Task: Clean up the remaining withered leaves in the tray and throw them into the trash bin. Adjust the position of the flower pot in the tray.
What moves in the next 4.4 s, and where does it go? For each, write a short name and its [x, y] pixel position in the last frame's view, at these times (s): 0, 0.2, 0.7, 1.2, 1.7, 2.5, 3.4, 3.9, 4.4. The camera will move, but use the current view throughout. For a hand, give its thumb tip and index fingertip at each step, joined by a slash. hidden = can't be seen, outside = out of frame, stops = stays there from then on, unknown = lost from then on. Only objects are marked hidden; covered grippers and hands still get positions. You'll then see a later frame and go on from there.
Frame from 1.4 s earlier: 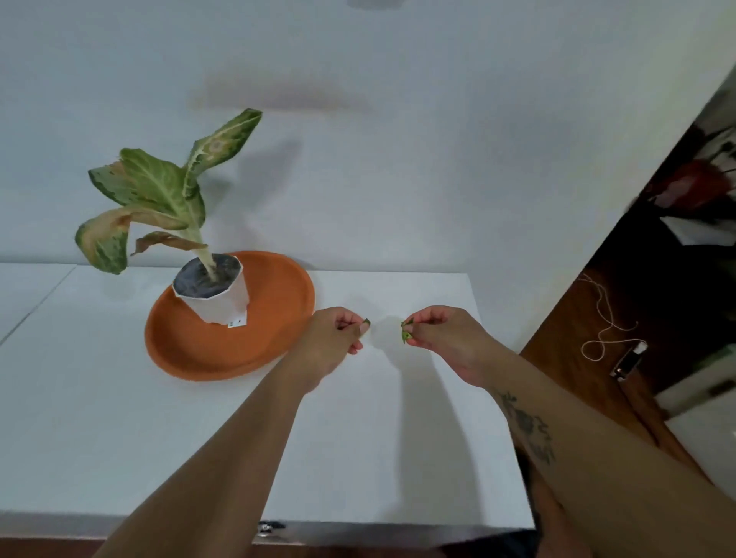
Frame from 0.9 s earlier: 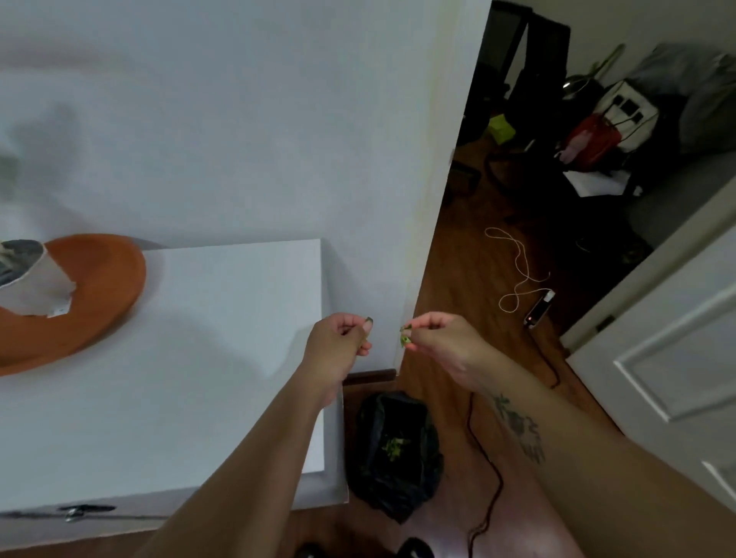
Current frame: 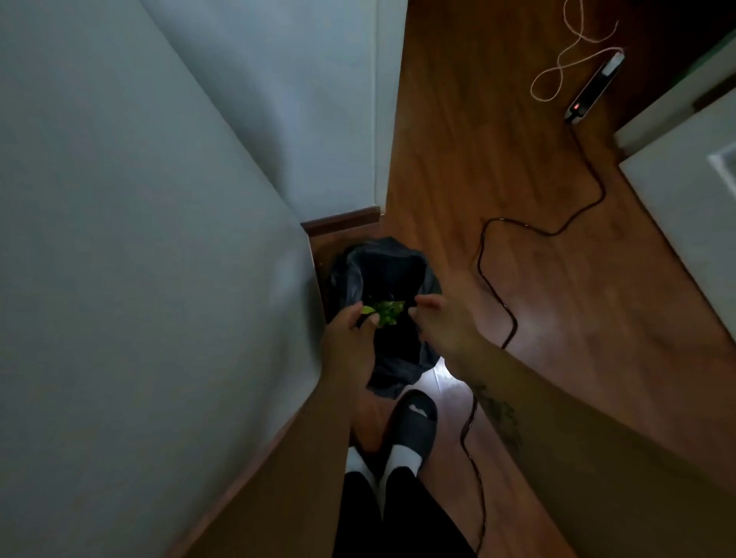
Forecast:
left hand: [374, 314]/[367, 304] [363, 321]/[373, 321] [348, 217]/[362, 217] unknown
right hand: [412, 308]/[412, 300] [416, 307]/[412, 311] [468, 163]/[444, 169] unknown

